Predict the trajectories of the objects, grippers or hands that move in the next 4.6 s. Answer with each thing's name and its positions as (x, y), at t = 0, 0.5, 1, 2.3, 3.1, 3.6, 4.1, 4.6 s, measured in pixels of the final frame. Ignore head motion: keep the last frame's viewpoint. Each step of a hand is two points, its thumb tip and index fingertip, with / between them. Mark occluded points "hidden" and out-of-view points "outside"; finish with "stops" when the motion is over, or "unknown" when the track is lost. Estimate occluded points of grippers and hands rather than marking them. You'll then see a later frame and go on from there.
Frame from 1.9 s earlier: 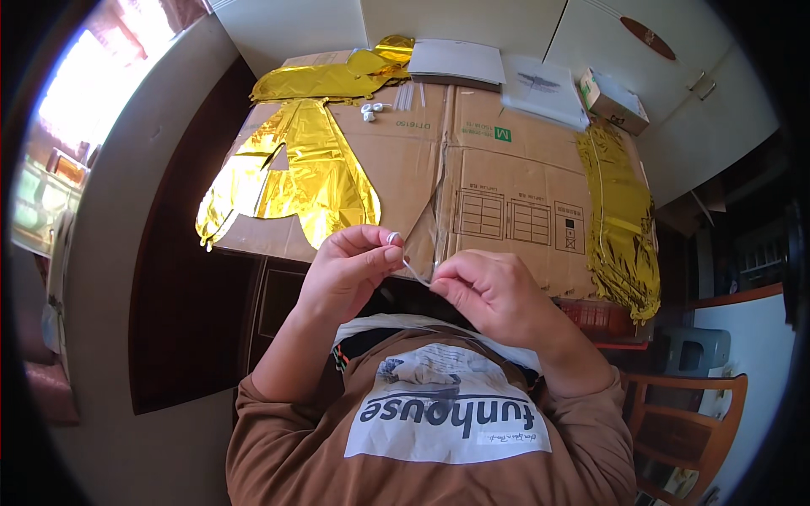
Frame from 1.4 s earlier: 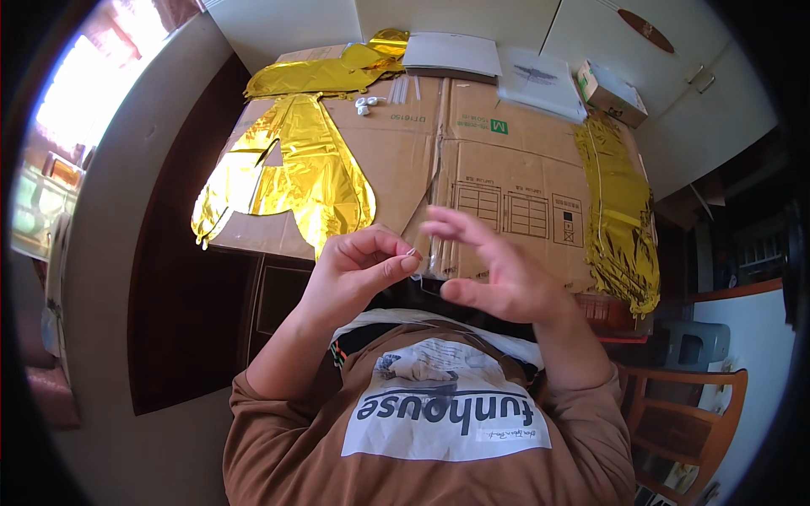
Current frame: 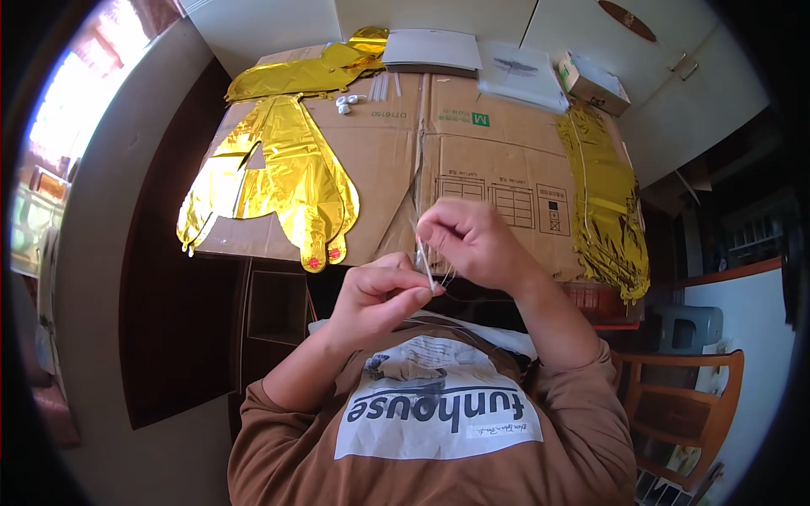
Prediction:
white ribbon: (432, 285) (401, 241) (429, 291) (456, 292) (451, 276) (436, 241) (415, 246) (454, 265)
left hand: (422, 288)/(432, 280) (402, 262)/(410, 251) (416, 283)/(424, 277) (430, 284)/(440, 279) (427, 272)/(435, 266) (422, 251)/(427, 247) (416, 249)/(428, 243) (434, 261)/(444, 257)
right hand: (424, 240)/(428, 245) (420, 285)/(425, 285) (427, 257)/(431, 258) (449, 246)/(453, 251) (451, 252)/(451, 253) (446, 270)/(448, 274) (442, 229)/(444, 233) (447, 234)/(450, 239)

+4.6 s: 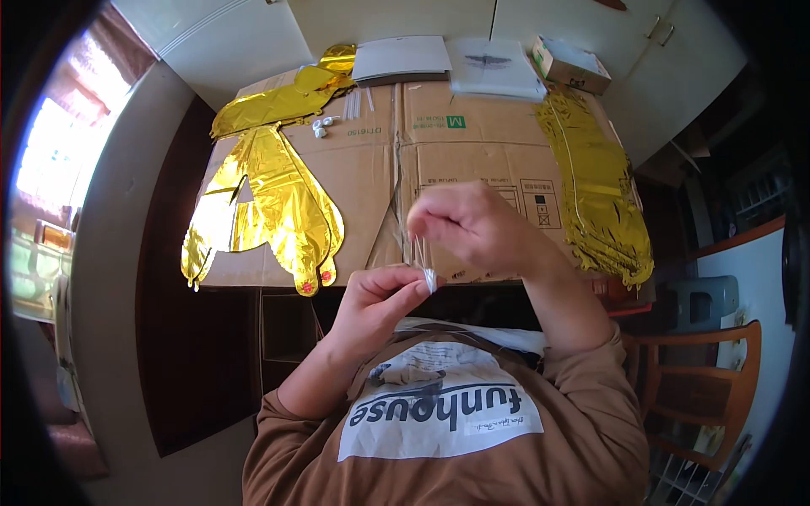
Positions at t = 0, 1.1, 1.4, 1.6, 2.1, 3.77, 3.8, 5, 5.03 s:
white ribbon: (429, 280) (404, 247) (419, 275) (403, 270) (408, 297) hidden hidden (332, 134) (332, 134)
white ribbon: hidden hidden hidden hidden hidden (403, 343) (403, 343) (409, 318) (409, 316)
left hand: (410, 277)/(421, 272) (395, 250)/(408, 244) (407, 274)/(419, 269) (404, 280)/(408, 276) (403, 298)/(409, 299) (385, 339)/(386, 331) (386, 340)/(387, 332) (405, 323)/(404, 318) (404, 323)/(403, 318)
right hand: (414, 251)/(420, 256) (409, 270)/(424, 258) (418, 268)/(437, 263) (430, 251)/(431, 239) (422, 302)/(419, 290) (423, 336)/(426, 331) (423, 338)/(427, 332) (414, 315)/(416, 312) (414, 314)/(415, 312)

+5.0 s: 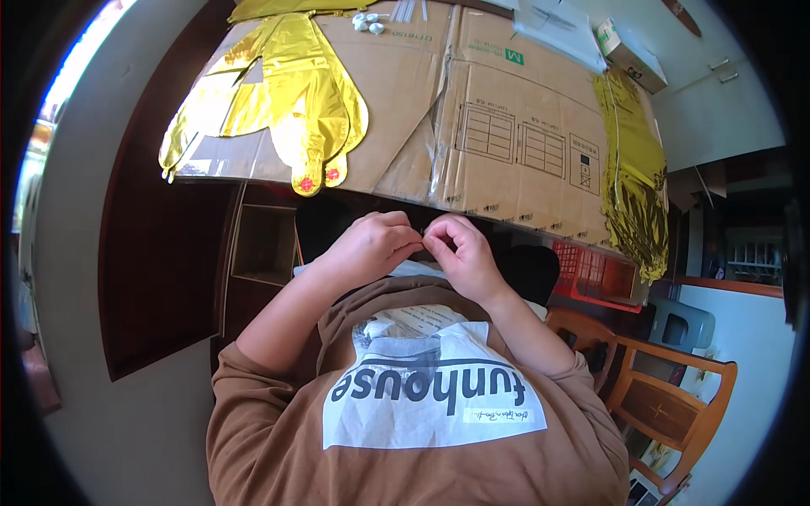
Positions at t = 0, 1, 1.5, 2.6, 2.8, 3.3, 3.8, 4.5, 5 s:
white ribbon: (421, 243) (405, 228) (430, 119) (441, 282) (369, 101) (431, 199) (454, 170) (418, 113) (417, 140)
left hand: (414, 249)/(414, 243) (387, 99)/(422, 92) (419, 139)/(433, 122) (418, 280)/(440, 282) (392, 123)/(428, 96) (433, 208)/(460, 199) (447, 189)/(462, 186) (405, 125)/(428, 118) (421, 166)/(439, 151)
right hand: (428, 241)/(428, 239) (441, 215)/(437, 211) (466, 204)/(466, 205) (649, 111)/(629, 112) (491, 202)/(485, 203) (471, 195)/(469, 195) (472, 217)/(473, 215) (496, 254)/(490, 262) (465, 198)/(456, 199)

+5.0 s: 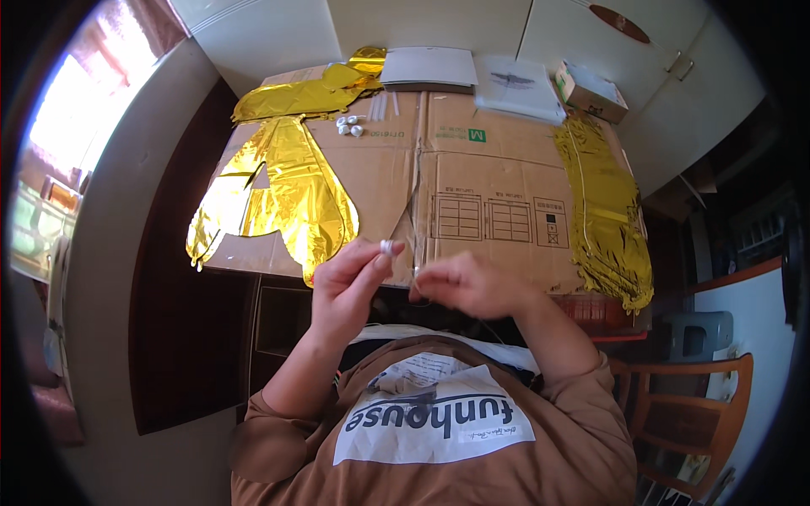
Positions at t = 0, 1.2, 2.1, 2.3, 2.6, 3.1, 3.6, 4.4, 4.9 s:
white ribbon: (386, 248) (433, 275) (439, 280) (412, 241) (420, 239) (420, 260) (433, 255) (416, 251) (438, 263)
left hand: (390, 268)/(403, 254) (421, 278)/(429, 272) (426, 283)/(432, 283) (411, 267)/(421, 262) (417, 260)/(427, 256) (423, 260)/(432, 252) (422, 269)/(429, 262) (414, 265)/(427, 257) (427, 273)/(435, 267)
right hand: (428, 287)/(423, 287) (435, 233)/(437, 243) (447, 252)/(445, 267) (437, 288)/(439, 295) (445, 269)/(446, 277) (433, 257)/(436, 264) (437, 247)/(439, 255) (430, 254)/(435, 263) (434, 248)/(437, 252)

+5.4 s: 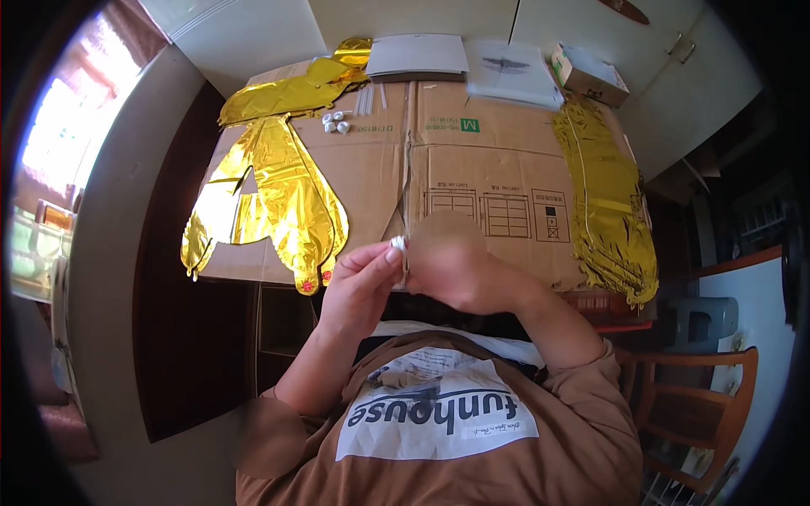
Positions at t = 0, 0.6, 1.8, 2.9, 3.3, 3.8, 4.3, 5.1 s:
white ribbon: (397, 244) (424, 264) (429, 310) (341, 122) stops
left hand: (397, 256)/(411, 249) (407, 267)/(424, 265) (404, 281)/(427, 302) (315, 268)/(317, 265) (328, 305)/(333, 301) (376, 330)/(375, 320) (368, 322)/(370, 319) (380, 338)/(379, 331)
right hand: (418, 274)/(423, 272) (424, 251)/(434, 250) (440, 317)/(444, 301) (344, 126)/(355, 127) (385, 195)/(389, 196) (416, 330)/(420, 325) (388, 329)/(390, 324) (389, 332)/(392, 332)

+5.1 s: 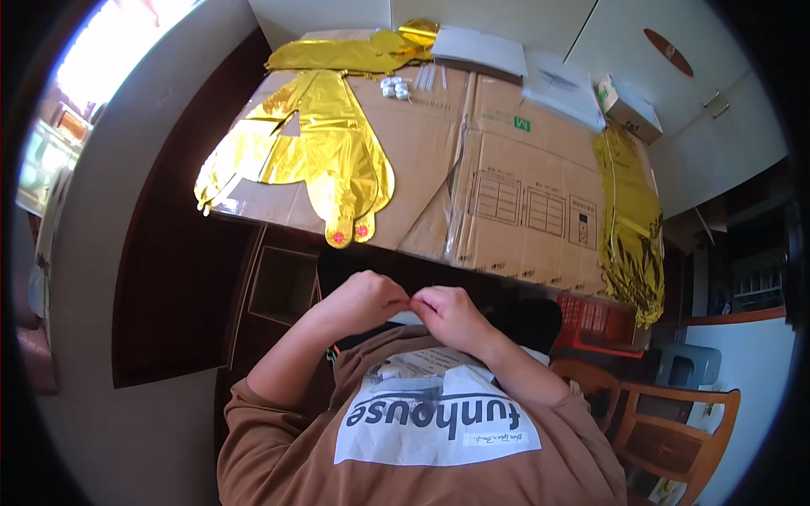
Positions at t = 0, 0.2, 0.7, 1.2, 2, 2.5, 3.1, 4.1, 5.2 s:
white ribbon: (410, 302) (428, 299) (440, 319) (441, 271) (464, 283) (459, 246) (434, 214) (489, 272) (487, 252)
left hand: (404, 309)/(404, 301) (419, 308)/(421, 302) (421, 314)/(426, 319) (424, 275)/(438, 283) (443, 279)/(457, 278) (447, 257)/(456, 253) (432, 240)/(443, 234) (473, 262)/(479, 259) (463, 249)/(473, 246)
right hand: (414, 304)/(415, 305) (436, 290)/(426, 291) (480, 273)/(480, 272) (456, 274)/(460, 273) (469, 259)/(475, 258) (471, 265)/(478, 267) (463, 266)/(470, 272) (494, 247)/(498, 251) (491, 238)/(497, 243)

